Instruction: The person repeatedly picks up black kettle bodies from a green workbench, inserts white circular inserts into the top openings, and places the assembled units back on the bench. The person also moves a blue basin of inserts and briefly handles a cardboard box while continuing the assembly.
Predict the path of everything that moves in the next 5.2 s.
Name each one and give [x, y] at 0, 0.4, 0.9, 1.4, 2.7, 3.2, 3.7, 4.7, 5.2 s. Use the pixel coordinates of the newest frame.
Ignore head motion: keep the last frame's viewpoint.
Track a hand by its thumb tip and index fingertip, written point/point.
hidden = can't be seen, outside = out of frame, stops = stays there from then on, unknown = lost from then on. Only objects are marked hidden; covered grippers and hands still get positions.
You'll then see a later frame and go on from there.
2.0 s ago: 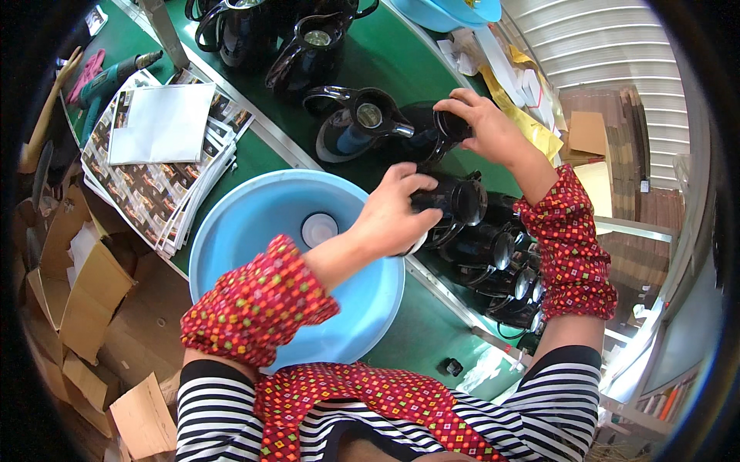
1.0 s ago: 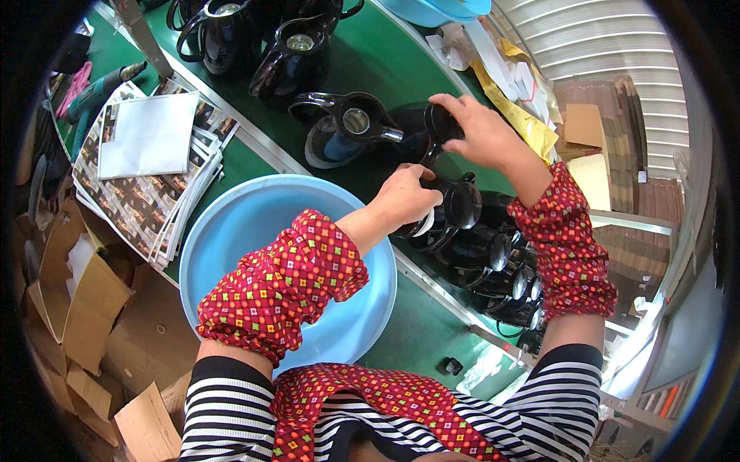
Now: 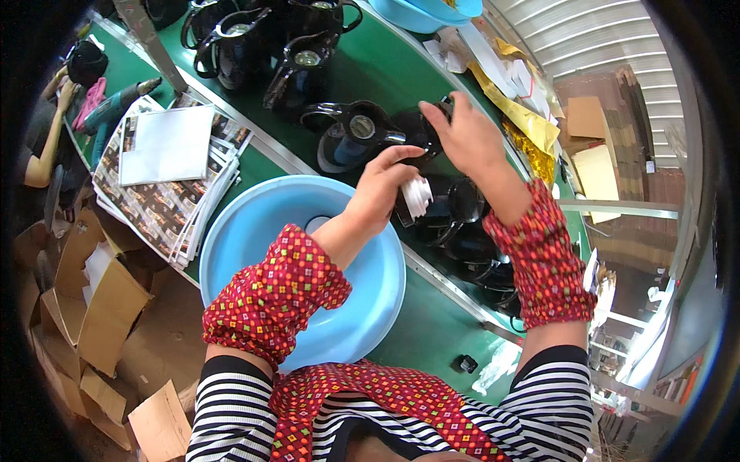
black and white kettle lid: [445, 114] [447, 135] stops
black and white kettle lid: [414, 199] [375, 167] [381, 112] [369, 125] [368, 125] [367, 129] [372, 131] [382, 131] [392, 132]
left hand: [410, 171]/[418, 152] [345, 164]/[357, 140] [368, 152]/[338, 95] [370, 161]/[350, 101] [372, 162]/[353, 102] [373, 163]/[355, 104] [373, 165]/[357, 107] stops
right hand: [420, 108]/[449, 109] [406, 166]/[384, 147] [382, 122]/[392, 85] [387, 148]/[364, 101] [373, 149]/[374, 98] [402, 148]/[361, 131] [396, 152]/[375, 112] [378, 145]/[398, 86] [405, 159]/[386, 104]

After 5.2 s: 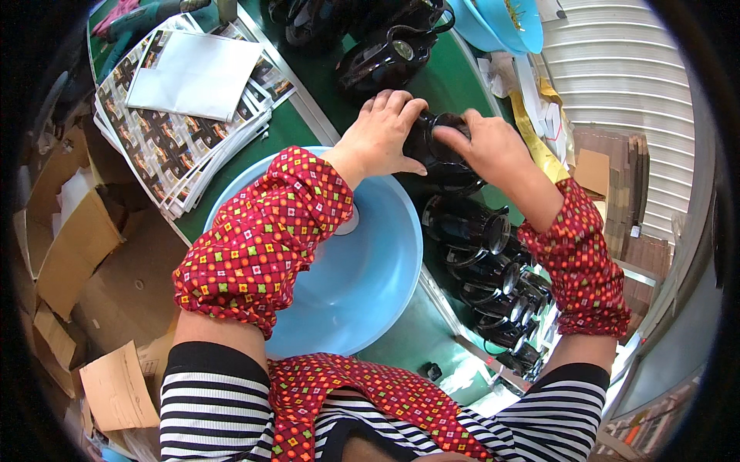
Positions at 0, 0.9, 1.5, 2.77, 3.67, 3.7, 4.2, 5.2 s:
large blue plastic basin: [314, 253] [314, 253] [312, 256] [294, 241] stops
black and white kettle lid: [348, 219] [348, 219] [331, 235] [418, 49] [423, 51] [422, 50] stops
left hand: [417, 164]/[423, 103] [390, 153]/[397, 99] [239, 212]/[230, 204] [386, 91]/[371, 83] [387, 94]/[371, 85] [386, 94]/[369, 85] [382, 93]/[366, 88] [287, 142]/[270, 103]
right hand: [450, 165]/[447, 106] [394, 147]/[440, 129] [323, 249]/[316, 212] [426, 77]/[412, 34] [405, 52]/[432, 35] [409, 58]/[430, 33] [404, 73]/[427, 40] [395, 153]/[443, 112]

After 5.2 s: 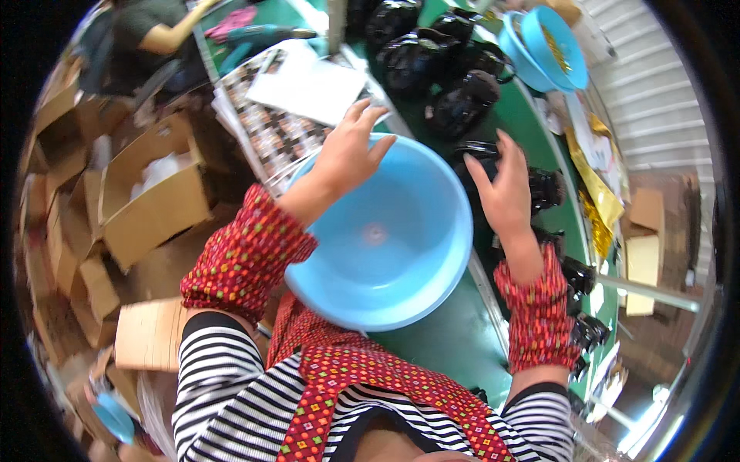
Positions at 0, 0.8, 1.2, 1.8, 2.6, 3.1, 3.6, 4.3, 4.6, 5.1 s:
large blue plastic basin: [377, 232] [225, 199] [179, 412] [203, 394] [185, 365] [226, 387] [206, 395] [180, 389] [181, 345] [381, 229]
clear plastic bag: hidden [200, 436] outside [253, 443] [189, 447] [219, 459] stops
pile of black and white lids: hidden [221, 438] [221, 438] [221, 438] [219, 410] [219, 395] [203, 415] [176, 414] [174, 361] [375, 234]
left hand: [390, 142]/[379, 115] [220, 406]/[212, 407] [252, 413]/[257, 399] [302, 413]/[301, 411] [162, 423]/[151, 414] [237, 459]/[221, 451] outside outside [221, 422]/[186, 421] [225, 382]/[188, 349]
right hand: [467, 161]/[502, 133] [334, 262]/[334, 216] [169, 383]/[148, 402] [194, 372]/[185, 393] [217, 370]/[197, 355] [234, 369]/[235, 368] [214, 379]/[216, 374] [230, 390]/[223, 384] [265, 353]/[257, 349] [432, 290]/[426, 286]

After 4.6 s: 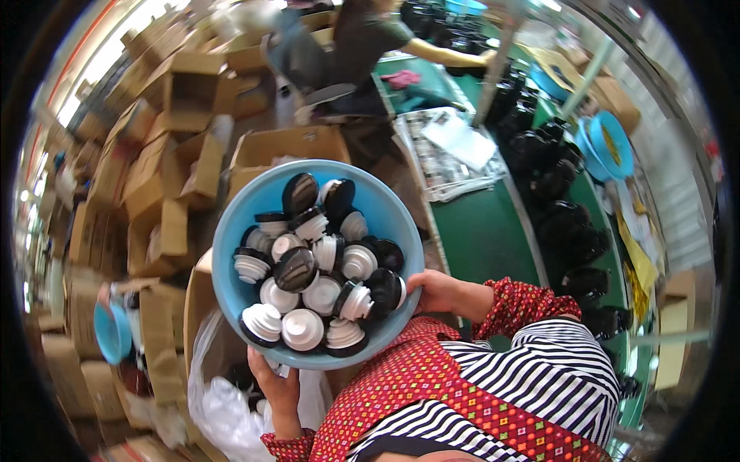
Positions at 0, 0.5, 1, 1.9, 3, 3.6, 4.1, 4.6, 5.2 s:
large blue plastic basin: [318, 264] [482, 255] [492, 271] [508, 247] stops
pile of black and white lids: [316, 266] [478, 257] [489, 273] [504, 256] stops
black and white kettle lid: hidden hidden hidden [520, 225] [542, 124] [536, 117] [540, 130] stops
black and white kettle lid: hidden hidden hidden hidden [483, 159] [480, 154] [481, 156] [483, 150] [529, 145]
black and white kettle lid: hidden hidden hidden hidden [475, 150] [469, 147] [470, 150] [473, 142] [521, 140]
left hand: [295, 362]/[259, 342] [314, 333]/[293, 290] [281, 293]/[282, 289] [518, 242]/[531, 223] [471, 139]/[480, 160] [462, 133]/[474, 157] [462, 137]/[474, 160] [466, 131]/[477, 152] [516, 129]/[526, 142]
right hand: [404, 287]/[393, 287] [513, 303]/[508, 301] [526, 313]/[524, 313] [486, 244]/[502, 233] [549, 163]/[542, 142] [535, 148]/[552, 135] [543, 150]/[556, 150] [543, 171]/[547, 148] [547, 167]/[542, 144]

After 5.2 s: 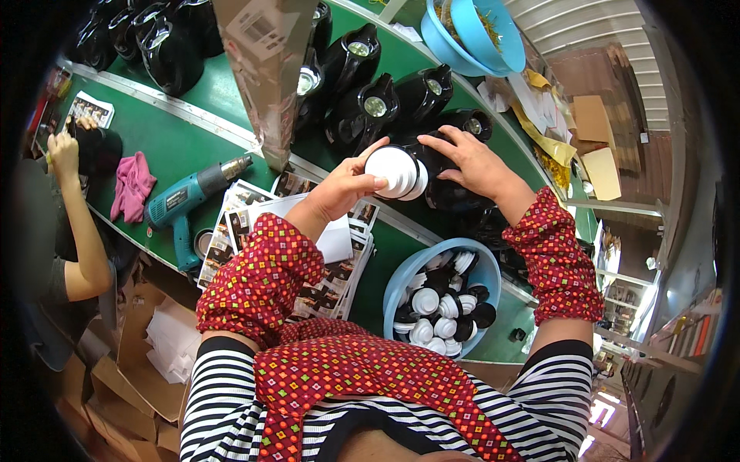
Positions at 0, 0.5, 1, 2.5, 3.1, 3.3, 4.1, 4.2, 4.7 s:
black and white kettle lid: [437, 152] [436, 151] [451, 164] stops
black and white kettle lid: [412, 179] [413, 183] [420, 192] [487, 130] [489, 130] [491, 129] [487, 132] stops
black and white kettle lid: [391, 172] [395, 175] [393, 182] [324, 264] [324, 267] [320, 265] [332, 264] [335, 264] [338, 245]
left hand: [383, 181]/[390, 147] [389, 184]/[395, 148] [389, 196]/[390, 152] [322, 277]/[329, 257] [322, 279]/[329, 260] [318, 278]/[324, 261] [330, 277]/[336, 259] [332, 276]/[338, 258] [343, 262]/[345, 236]
right hand: [444, 175]/[422, 137] [417, 153]/[448, 140] [423, 172]/[445, 167] [496, 148]/[478, 119] [482, 128]/[497, 110] [482, 140]/[493, 116] [474, 124]/[498, 124] [472, 121]/[498, 121] [476, 137]/[491, 121]

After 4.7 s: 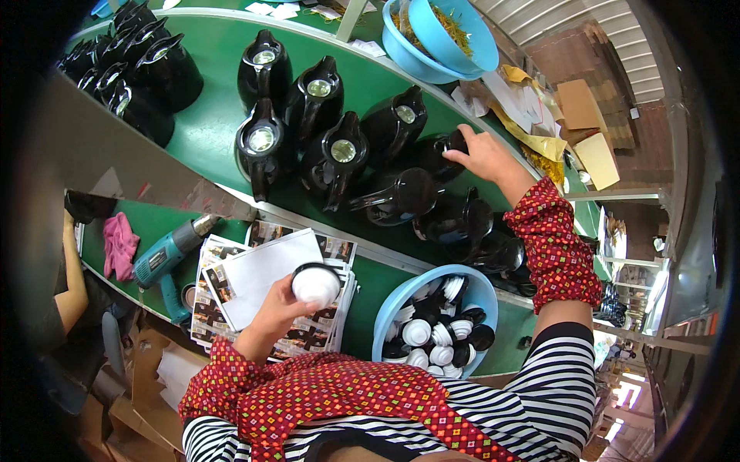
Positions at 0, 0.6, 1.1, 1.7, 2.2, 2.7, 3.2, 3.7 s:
black and white kettle lid: [459, 144] [469, 156] stops
black and white kettle lid: [316, 285] [380, 239] [430, 105] [424, 108] [419, 109] [426, 109] [423, 117] [423, 117]
left hand: [320, 304]/[322, 276] [364, 259]/[380, 214] [400, 184]/[408, 148] [395, 176]/[407, 155] [391, 176]/[405, 159] [391, 182]/[403, 167] [383, 166]/[397, 155] [396, 324]/[413, 304]
right hand: [450, 153]/[465, 132] [366, 261]/[373, 191] [429, 126]/[434, 85] [410, 110]/[421, 77] [413, 120]/[424, 87] [402, 107]/[438, 105] [435, 135]/[451, 140] [431, 334]/[435, 311]

